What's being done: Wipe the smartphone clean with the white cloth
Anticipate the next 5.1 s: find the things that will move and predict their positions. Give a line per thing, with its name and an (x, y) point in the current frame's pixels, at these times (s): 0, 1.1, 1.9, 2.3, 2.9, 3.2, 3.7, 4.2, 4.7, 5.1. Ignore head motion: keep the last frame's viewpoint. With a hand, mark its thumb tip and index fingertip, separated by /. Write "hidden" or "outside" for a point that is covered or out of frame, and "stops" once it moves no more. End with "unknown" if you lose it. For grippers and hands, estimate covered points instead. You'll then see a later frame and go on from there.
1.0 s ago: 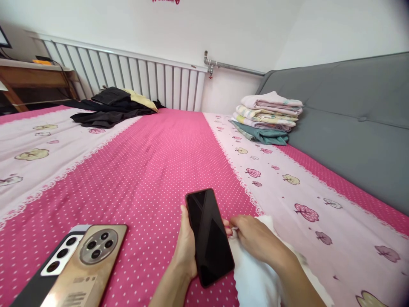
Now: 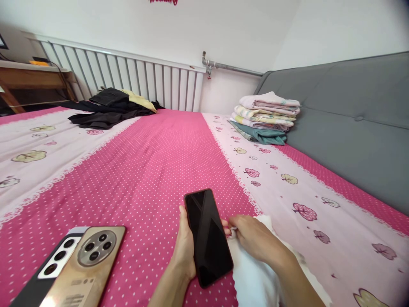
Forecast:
smartphone in reddish-brown case: (208, 236) (208, 236) (208, 237) (208, 237) (210, 238) (210, 238) (206, 233) (202, 235) outside outside
white cloth: (261, 271) (261, 271) (261, 272) (261, 272) (247, 255) (248, 257) (248, 255) outside outside outside
left hand: (186, 206)/(225, 221) (187, 205)/(225, 221) (187, 205)/(227, 222) (187, 205)/(225, 221) (188, 206)/(221, 218) (189, 206)/(226, 224) (185, 206)/(217, 216) (185, 211)/(213, 214) outside outside
right hand: (243, 231)/(239, 239) (242, 230)/(238, 238) (241, 230)/(236, 239) (241, 229)/(235, 237) (251, 201)/(240, 198) (252, 205)/(244, 208) (223, 210)/(226, 206) outside unknown

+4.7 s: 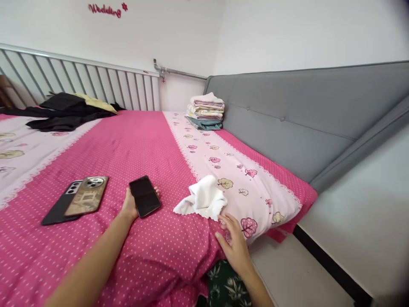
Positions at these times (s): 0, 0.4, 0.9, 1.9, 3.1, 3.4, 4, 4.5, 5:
smartphone in reddish-brown case: (145, 196) (136, 214) (136, 214) (139, 212) (183, 189) (184, 189) (187, 190) (186, 189) (189, 193)
white cloth: (203, 199) (203, 199) (203, 199) (203, 199) (200, 192) (203, 198) (209, 193) (223, 202) (204, 204)
left hand: (131, 184)/(152, 183) (120, 202)/(144, 198) (122, 203)/(144, 198) (124, 199)/(147, 197) (173, 175)/(194, 183) (174, 176)/(194, 182) (175, 176)/(195, 181) (174, 176)/(194, 181) (182, 178)/(200, 184)
right hand: (220, 231)/(219, 217) (253, 258)/(252, 263) (247, 254)/(243, 255) (265, 256)/(264, 248) (209, 188)/(208, 193) (202, 201)/(204, 192) (216, 180)/(214, 181) (226, 178)/(228, 180) (202, 181)/(202, 181)

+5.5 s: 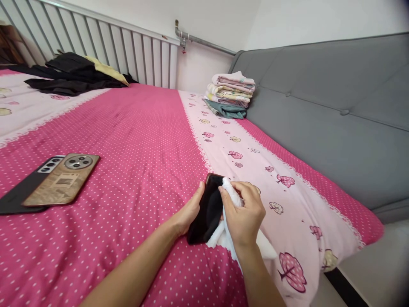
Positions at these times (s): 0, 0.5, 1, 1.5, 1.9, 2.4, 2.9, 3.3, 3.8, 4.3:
smartphone in reddish-brown case: (206, 209) (200, 206) (195, 193) (199, 200) (210, 214) (205, 213) (199, 194) (196, 196) (203, 205) (205, 210)
white cloth: (227, 229) (222, 224) (218, 216) (241, 245) (232, 220) (221, 215) (218, 215) (220, 229) (246, 231) (235, 225)
left hand: (203, 183)/(226, 198) (194, 177)/(217, 192) (181, 173)/(208, 186) (188, 175)/(214, 191) (207, 186)/(231, 193) (200, 182)/(220, 197) (187, 176)/(212, 186) (180, 173)/(210, 185) (191, 177)/(222, 195) (197, 182)/(227, 202)
right hand: (227, 187)/(228, 186) (219, 210)/(205, 190) (215, 241)/(188, 228) (246, 218)/(224, 199) (239, 200)/(224, 179) (224, 217)/(200, 195) (215, 235)/(187, 220) (217, 251)/(186, 241) (256, 209)/(240, 188) (237, 203)/(226, 181)

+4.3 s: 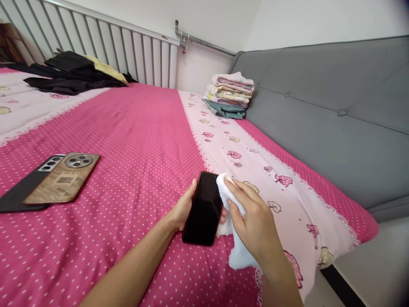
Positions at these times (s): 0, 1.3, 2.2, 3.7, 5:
smartphone in reddish-brown case: (204, 208) (185, 185) (200, 208) (190, 194) (176, 182)
white cloth: (233, 222) (234, 234) (228, 232) (218, 230) (197, 205)
left hand: (196, 180)/(225, 200) (166, 167)/(184, 169) (194, 176)/(212, 189) (179, 172)/(197, 184) (166, 177)/(180, 175)
right hand: (236, 201)/(225, 180) (234, 230)/(209, 215) (229, 199)/(218, 180) (218, 220)/(195, 202) (193, 212)/(181, 196)

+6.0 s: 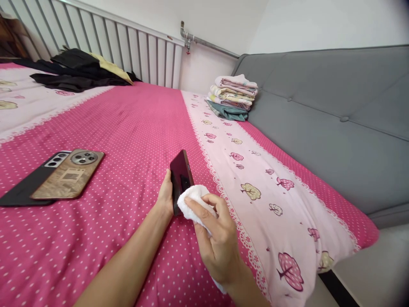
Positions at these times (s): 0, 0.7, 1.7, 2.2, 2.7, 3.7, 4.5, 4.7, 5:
smartphone in reddish-brown case: (181, 181) (199, 205) (205, 199) (207, 194) (212, 196) (214, 208) (204, 208) (199, 209) (195, 206)
white cloth: (198, 209) (225, 230) (235, 224) (235, 226) (236, 226) (237, 231) (233, 231) (231, 231) (221, 238)
left hand: (172, 170)/(186, 173) (194, 173)/(212, 186) (200, 186)/(203, 196) (222, 211)/(202, 165) (223, 212)/(210, 174) (224, 233)/(228, 183) (215, 220)/(223, 209) (207, 207)/(219, 205) (201, 191)/(211, 203)
right hand: (203, 218)/(188, 199) (226, 205)/(214, 185) (236, 200)/(227, 184) (234, 204)/(224, 186) (235, 201)/(226, 185) (239, 192)/(232, 179) (232, 191)/(226, 180) (230, 194)/(224, 178) (221, 200)/(212, 179)

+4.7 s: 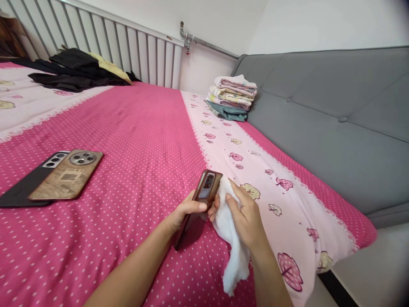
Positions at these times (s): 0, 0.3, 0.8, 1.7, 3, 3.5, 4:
smartphone in reddish-brown case: (198, 210) (194, 206) (185, 189) hidden (187, 192) (193, 204) (200, 218)
white cloth: (231, 232) (221, 239) (210, 213) (213, 234) (212, 209) (201, 205) (214, 230)
left hand: (206, 207)/(219, 206) (200, 192)/(211, 203) (181, 171)/(198, 179) unknown
right hand: (229, 194)/(223, 178) (221, 200)/(212, 179) (199, 212)/(183, 193) (209, 201)/(197, 187) (200, 216)/(181, 203) (183, 221)/(162, 214) (209, 195)/(196, 181)

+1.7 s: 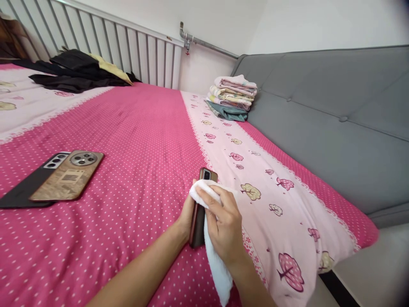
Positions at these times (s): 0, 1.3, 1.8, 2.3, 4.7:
smartphone in reddish-brown case: hidden (188, 192) (194, 204) (200, 218) (200, 201)
white cloth: (214, 235) (213, 209) (202, 205) (215, 230) (205, 226)
right hand: (209, 202)/(197, 187) (200, 217)/(181, 203) (184, 222)/(163, 215) (209, 195)/(197, 182) (194, 208)/(188, 190)

